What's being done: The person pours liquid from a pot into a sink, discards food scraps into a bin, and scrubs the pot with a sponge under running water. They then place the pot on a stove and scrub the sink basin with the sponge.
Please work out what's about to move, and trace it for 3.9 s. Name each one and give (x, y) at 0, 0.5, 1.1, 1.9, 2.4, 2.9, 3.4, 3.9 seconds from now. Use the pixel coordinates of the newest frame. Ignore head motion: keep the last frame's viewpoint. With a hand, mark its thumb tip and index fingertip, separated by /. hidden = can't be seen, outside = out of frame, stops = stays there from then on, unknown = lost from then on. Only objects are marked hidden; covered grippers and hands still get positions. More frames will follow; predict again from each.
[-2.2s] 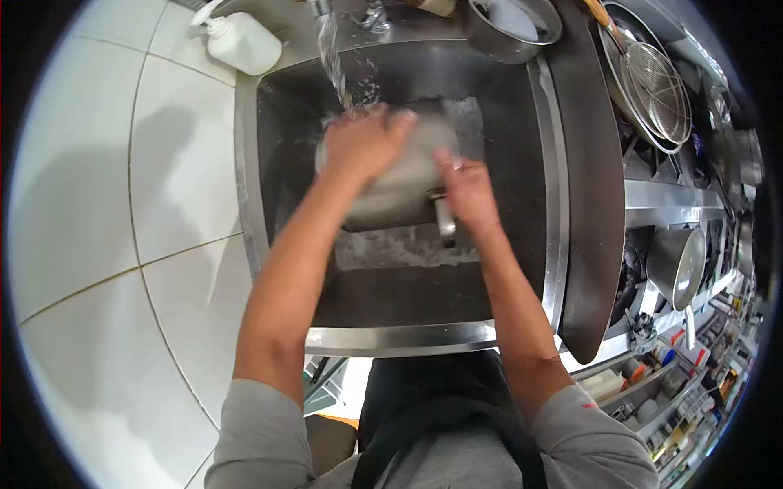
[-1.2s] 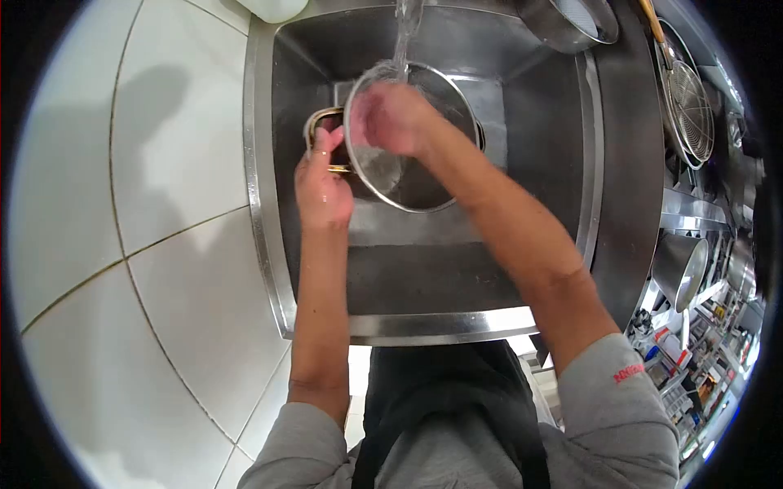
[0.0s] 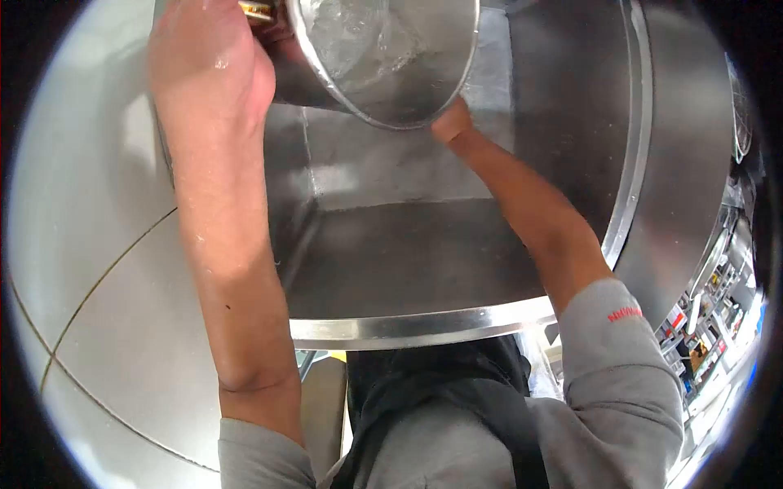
stainless steel stockpot: (373, 51) (370, 12) (403, 47) (413, 62) (381, 37) (343, 48) (374, 127) (391, 289)
left hand: outside outside outside outside/(315, 12) (286, 33)/(320, 31) (323, 126)/(296, 93) (141, 58)/(215, 50) (187, 4)/(302, 49)
right hand: (422, 101)/(421, 80) (493, 6)/(484, 1) (332, 54)/(327, 43) (317, 25)/(297, 45) outside/(300, 8) (412, 26)/(407, 23) (538, 115)/(507, 114) (654, 360)/(645, 319)

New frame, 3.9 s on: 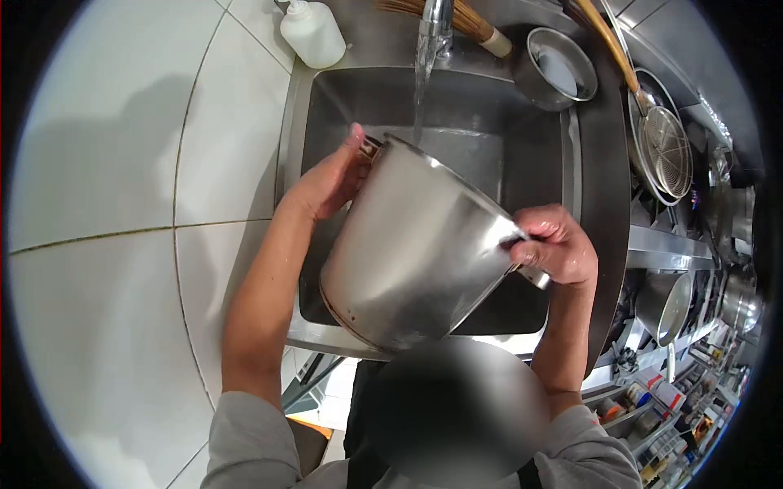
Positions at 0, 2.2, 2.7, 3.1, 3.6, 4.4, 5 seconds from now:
stainless steel stockpot: (414, 244) outside outside outside outside outside (542, 484)
left hand: (358, 129)/(388, 163) outside outside (627, 483)/outside (605, 434)/(596, 433) (570, 433)/(564, 432) (628, 435)/(624, 429)
right hand: (508, 256)/(511, 254) (522, 437)/(524, 432) outside outside outside outside (544, 469)/(549, 465)

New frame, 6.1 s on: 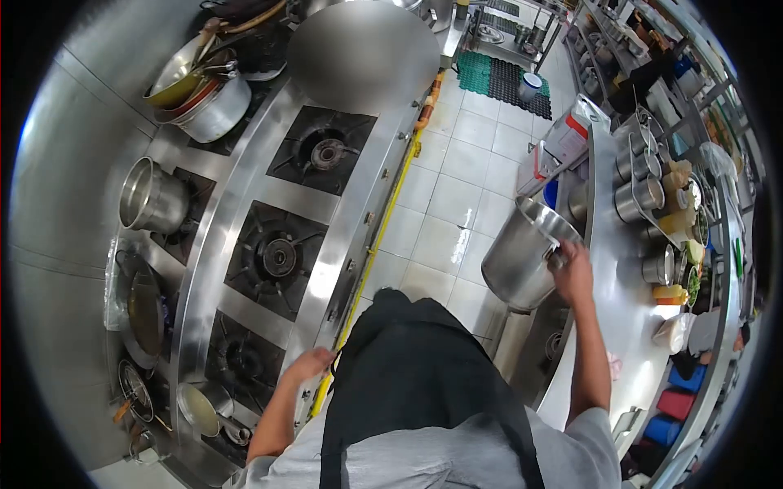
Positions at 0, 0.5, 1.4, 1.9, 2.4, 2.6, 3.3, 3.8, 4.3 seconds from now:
stainless steel stockpot: (529, 254) (500, 78) outside outside hidden hidden hidden hidden hidden
blue-gray cloth: (268, 435) (268, 435) (268, 435) (268, 435) (268, 435) (268, 435) (268, 435) (267, 460) (262, 482)
left hand: (334, 357)/(333, 361) (361, 353)/(363, 360) (370, 255)/(373, 264) (389, 238)/(390, 251) (497, 294)/(496, 294) (492, 321)/(495, 315) (483, 397)/(485, 388) (476, 451)/(479, 443) outside
right hand: (555, 266)/(561, 241) (556, 81)/(544, 44) outside outside outside (400, 71)/(360, 113) (332, 399)/(316, 395) (279, 463)/(269, 466) (264, 487)/(257, 487)

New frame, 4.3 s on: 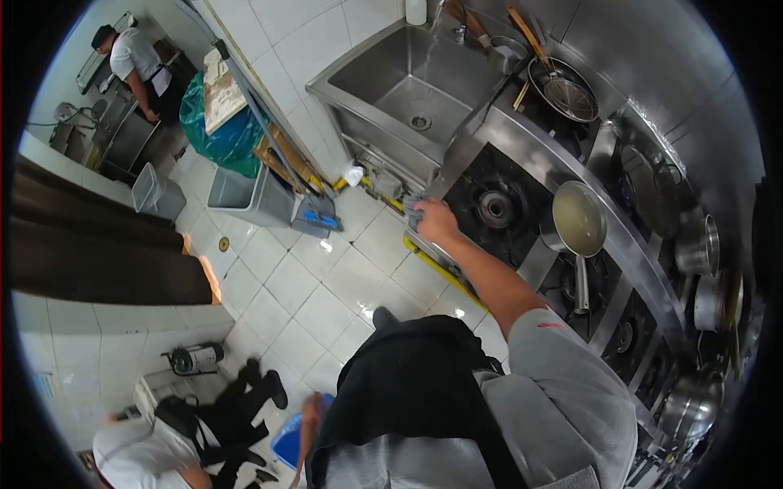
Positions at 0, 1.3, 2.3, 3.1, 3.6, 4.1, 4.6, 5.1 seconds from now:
blue-gray cloth: (417, 210) (505, 268) hidden hidden hidden hidden hidden hidden
gray scouring sponge: hidden (497, 38) (514, 59) (399, 36) (380, 86) (363, 138) (337, 105) (482, 80)
left hand: (313, 390)/(317, 390) (335, 89)/(336, 88) (370, 67)/(368, 62) (337, 81)/(337, 80) stops
right hand: (422, 220)/(418, 205) (490, 265)/(511, 254) (514, 61)/(521, 64) (384, 45)/(392, 48) (399, 65)/(397, 70) (359, 138)/(364, 144) (340, 109)/(339, 112) (479, 103)/(481, 98)

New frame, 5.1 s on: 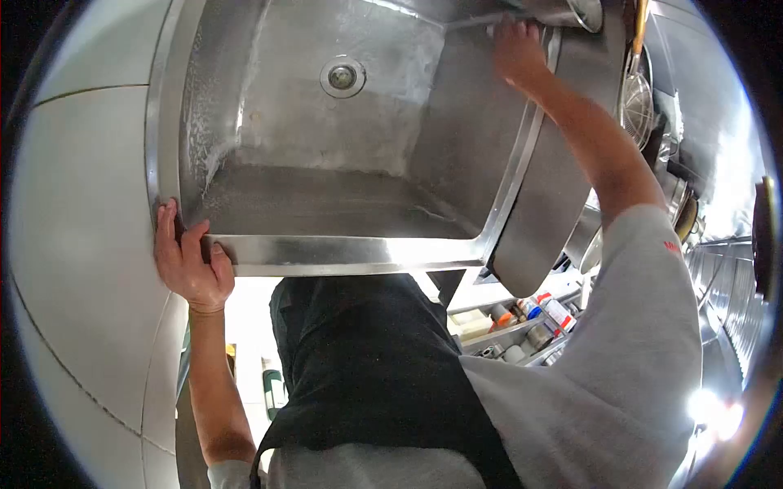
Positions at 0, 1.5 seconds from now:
gray scouring sponge: (504, 31) (313, 152)
left hand: (210, 245)/(201, 224) (221, 233)/(210, 214)
right hand: (495, 77)/(492, 57) (330, 161)/(317, 154)

